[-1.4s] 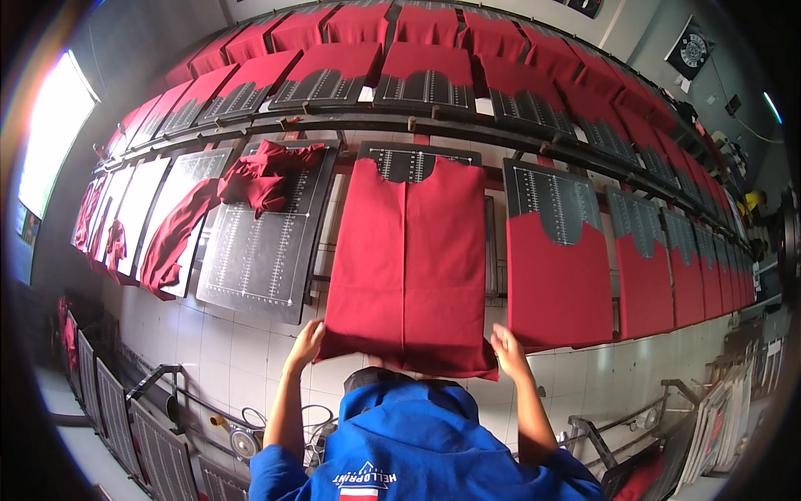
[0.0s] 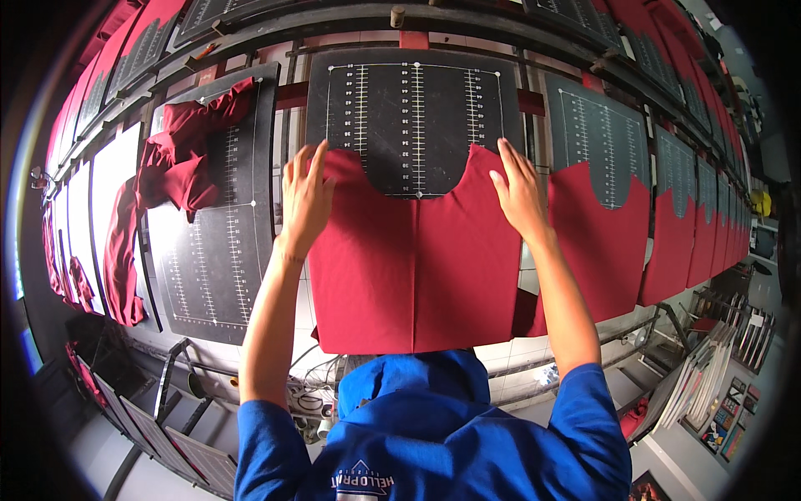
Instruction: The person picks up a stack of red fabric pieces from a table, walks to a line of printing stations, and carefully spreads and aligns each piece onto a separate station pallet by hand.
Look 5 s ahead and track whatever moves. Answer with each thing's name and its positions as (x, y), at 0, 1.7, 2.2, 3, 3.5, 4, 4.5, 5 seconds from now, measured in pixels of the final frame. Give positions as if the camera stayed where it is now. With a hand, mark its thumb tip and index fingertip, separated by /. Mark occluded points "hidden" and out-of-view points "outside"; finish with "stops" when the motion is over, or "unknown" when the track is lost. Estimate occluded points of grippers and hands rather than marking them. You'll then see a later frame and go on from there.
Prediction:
left hand: (329, 176)/(326, 145) (331, 145)/(325, 145) (298, 202)/(290, 186) (309, 284)/(327, 282) (306, 326)/(316, 325) (343, 374)/(325, 363) (303, 300)/(307, 287) (320, 358)/(323, 359)
right hand: (496, 170)/(500, 145) (482, 146)/(487, 145) (538, 166)/(550, 159) (486, 292)/(500, 271) (380, 376)/(349, 355) (403, 323)/(380, 303) (458, 368)/(443, 342) (392, 309)/(397, 265)

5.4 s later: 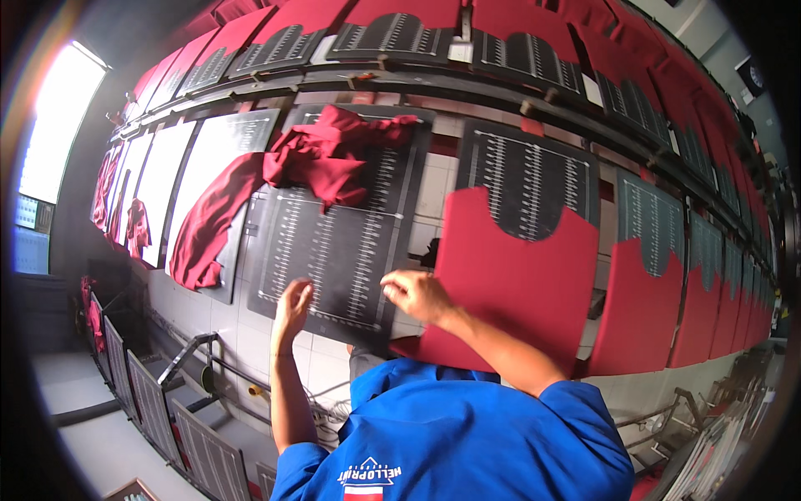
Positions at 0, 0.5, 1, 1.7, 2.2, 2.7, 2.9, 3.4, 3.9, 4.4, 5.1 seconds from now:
red fabric shirt panel: (325, 157) (331, 148) (228, 185) (187, 119) (307, 274) (295, 256) (252, 135) (298, 225) (339, 254) (343, 247) (346, 260)
red fabric shirt panel: (210, 223) (220, 222) (194, 235) stops
left hand: (311, 288)/(310, 284) (211, 232)/(206, 227) (211, 195)/(199, 170) (87, 109)/(106, 87) (216, 326)/(236, 304) (198, 203)/(209, 196) (143, 112)/(153, 106) (204, 253)/(202, 261) (241, 311)/(238, 312) (253, 298)/(253, 303) (255, 311)/(264, 312)
right hand: (387, 290)/(387, 284) (332, 184)/(337, 172) (238, 190)/(249, 192) unknown

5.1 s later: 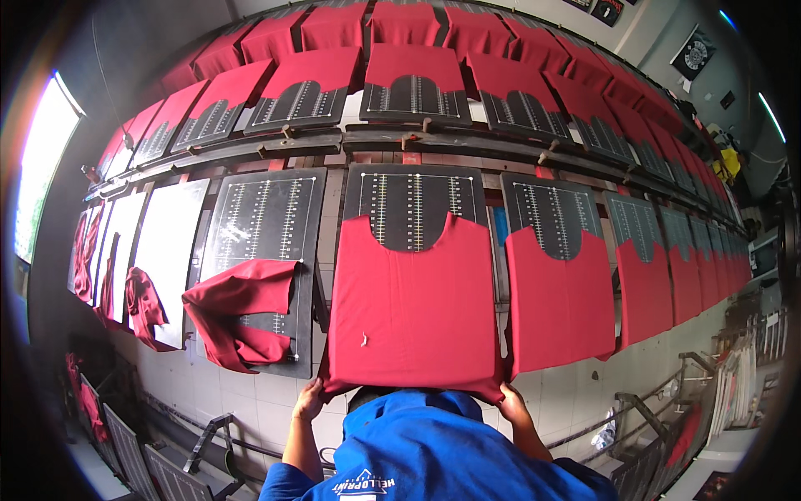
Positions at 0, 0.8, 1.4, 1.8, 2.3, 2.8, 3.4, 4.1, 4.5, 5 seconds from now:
left hand: (319, 379)/(329, 379) (353, 249)/(352, 227) (362, 227)/(356, 228) (365, 224)/(359, 224) (464, 284)/(468, 261) (326, 305)/(334, 306) (326, 331)/(339, 329) (340, 268)/(362, 272) (347, 304)/(357, 306) (316, 367)/(325, 368)
right hand: (501, 381)/(494, 373) (469, 251)/(474, 230) (468, 230)/(471, 230) (467, 225)/(470, 225) (466, 229)/(476, 225) (506, 327)/(494, 334) (507, 357)/(493, 354) (413, 358)/(403, 334) (381, 375)/(361, 351) (390, 380)/(370, 349)

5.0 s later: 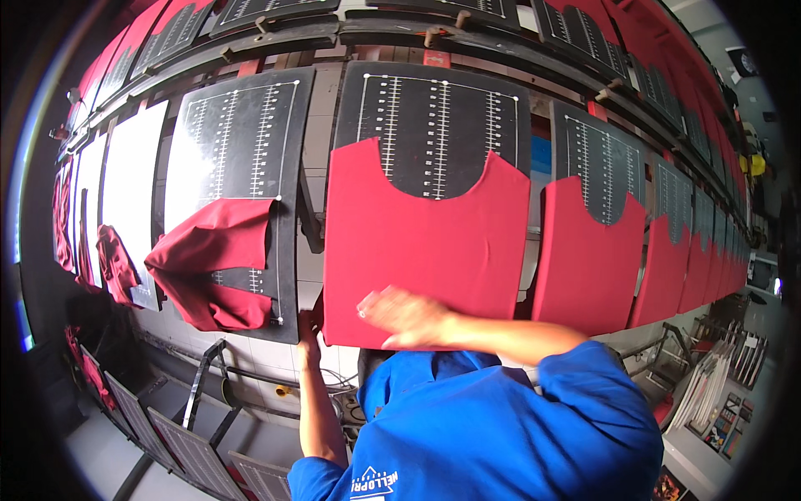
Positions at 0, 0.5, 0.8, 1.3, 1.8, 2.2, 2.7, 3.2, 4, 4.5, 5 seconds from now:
red fabric shirt panel: (204, 261) (204, 261) (204, 261) (204, 261) (207, 264) (185, 288) (112, 303) (70, 273) (90, 279) (237, 232) (266, 208)
left hand: (302, 313)/(313, 310) (362, 325)/(356, 314) (360, 341)/(356, 337) (201, 315)/(197, 311) (202, 318)/(200, 315) (168, 293)/(161, 288) (87, 378)/(69, 346) unknown
right hand: (388, 347)/(365, 310) (456, 347)/(454, 311) (401, 340)/(413, 303) (236, 304)/(239, 274) (232, 319)/(231, 317) (168, 315)/(169, 311) (65, 363)/(61, 350) unknown

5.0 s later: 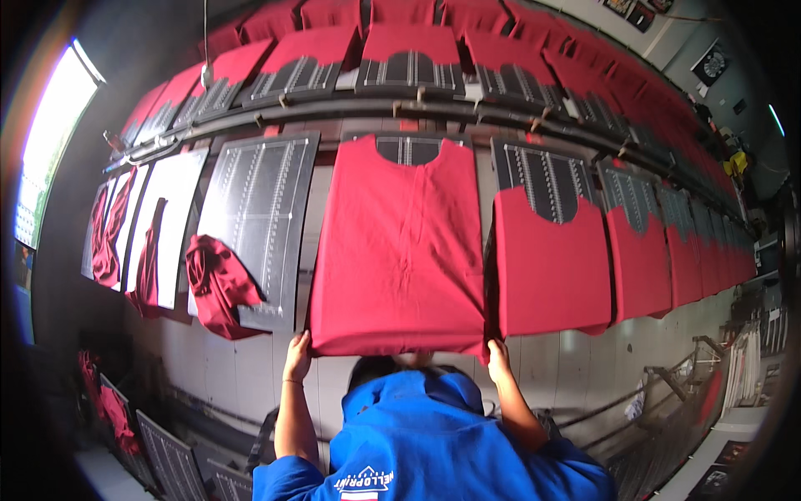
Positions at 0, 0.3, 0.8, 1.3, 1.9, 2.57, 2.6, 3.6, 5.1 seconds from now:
red fabric shirt panel: (400, 250) (402, 282) (408, 298) (402, 297) (400, 277) stops
left hand: (309, 331)/(317, 331) (305, 366)/(307, 368) (331, 380)/(327, 382) (351, 197)/(350, 195) (351, 183)/(346, 185) (314, 270)/(327, 273) (313, 283)/(331, 288) (316, 296)/(327, 301) (252, 328)/(237, 318)
right hand: (488, 339)/(484, 333) (486, 374)/(485, 377) (477, 395)/(481, 396) (455, 206)/(455, 201) (453, 189)/(456, 190) (493, 222)/(506, 213) (494, 233)/(507, 224) (364, 304)/(350, 274) (313, 336)/(312, 301)

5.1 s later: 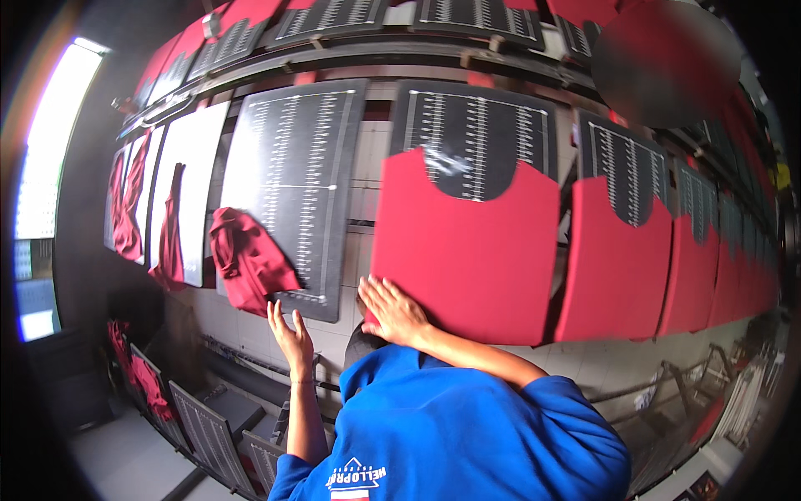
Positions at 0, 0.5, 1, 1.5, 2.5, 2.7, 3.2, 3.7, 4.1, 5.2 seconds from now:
red fabric shirt panel: (250, 259) (251, 258) (194, 297) (256, 212) (314, 257) (327, 244) (304, 238) (308, 269) (270, 252) (266, 236)
left hand: (295, 312)/(278, 301) (242, 280)/(225, 267) (199, 250)/(197, 242) (201, 253)/(225, 247) (240, 325)/(233, 317) (268, 293)/(263, 277) (229, 240)/(248, 242) (226, 302)/(232, 306) (251, 231)/(249, 208) (249, 154)/(244, 155)
right hand: (364, 325)/(364, 285) (288, 268)/(292, 252) (183, 376)/(194, 315) (312, 264)/(326, 244) (384, 356)/(391, 356) (385, 338)/(399, 332) (398, 298)/(393, 294) (389, 357)/(392, 354) (322, 245)/(328, 221) (331, 154)/(334, 153)

